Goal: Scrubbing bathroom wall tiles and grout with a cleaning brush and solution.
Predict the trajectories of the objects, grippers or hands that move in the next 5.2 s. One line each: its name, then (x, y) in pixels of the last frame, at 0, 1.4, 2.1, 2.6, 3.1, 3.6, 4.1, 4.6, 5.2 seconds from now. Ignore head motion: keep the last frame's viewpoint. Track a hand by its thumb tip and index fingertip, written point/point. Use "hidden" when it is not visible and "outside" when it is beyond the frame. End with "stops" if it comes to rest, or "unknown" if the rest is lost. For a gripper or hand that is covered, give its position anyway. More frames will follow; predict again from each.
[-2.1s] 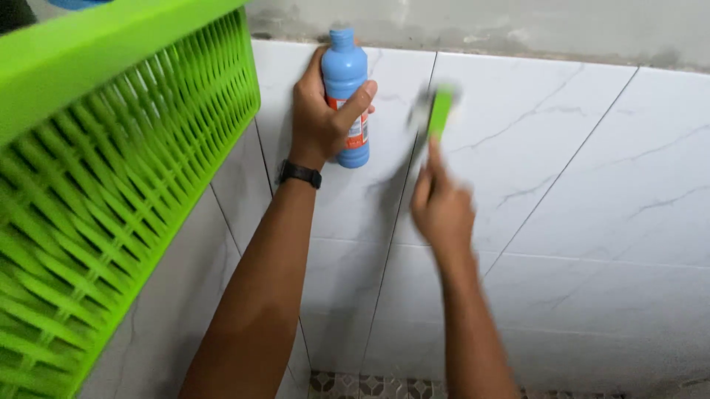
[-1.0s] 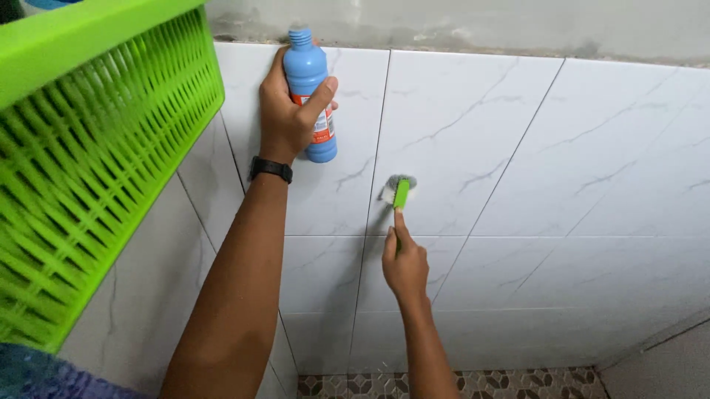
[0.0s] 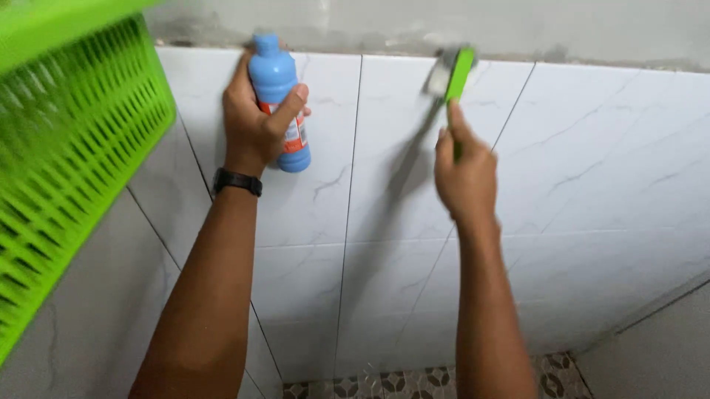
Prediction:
green scrub brush: (454, 100) (441, 158) (412, 173) (450, 87) (389, 145) (362, 224) (365, 191) (379, 84) (383, 78)
right hand: (443, 141)/(449, 113) (437, 189)/(441, 164) (414, 203)/(416, 178) (433, 132)/(441, 98) (385, 185)/(389, 155) (359, 245)/(364, 218) (359, 219)/(366, 184) (365, 135)/(377, 89) (370, 130)/(381, 83)

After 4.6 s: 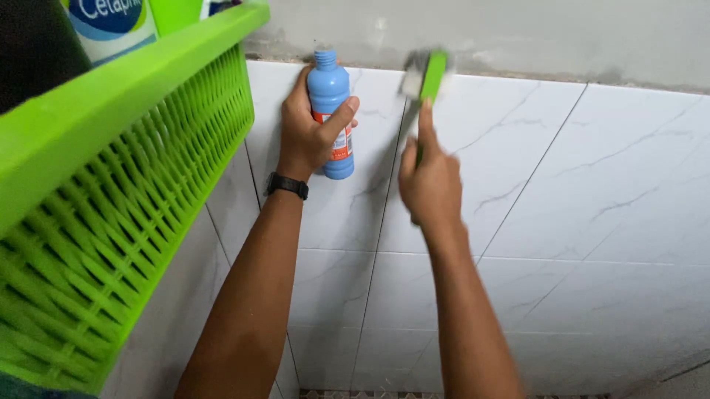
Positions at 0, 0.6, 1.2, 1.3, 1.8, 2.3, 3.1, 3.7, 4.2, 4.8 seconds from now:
green scrub brush: (427, 101) (431, 96) (475, 103) (466, 116) (495, 128) (466, 213) (547, 143) (540, 151) (486, 232) (484, 146)
right hand: (409, 147)/(424, 106) (414, 143)/(429, 100) (458, 145)/(468, 110) (450, 161)/(461, 127) (479, 169)/(488, 137) (459, 237)/(465, 214) (529, 197)/(546, 148) (513, 193)/(537, 159) (484, 238)/(488, 224) (482, 171)/(483, 163)

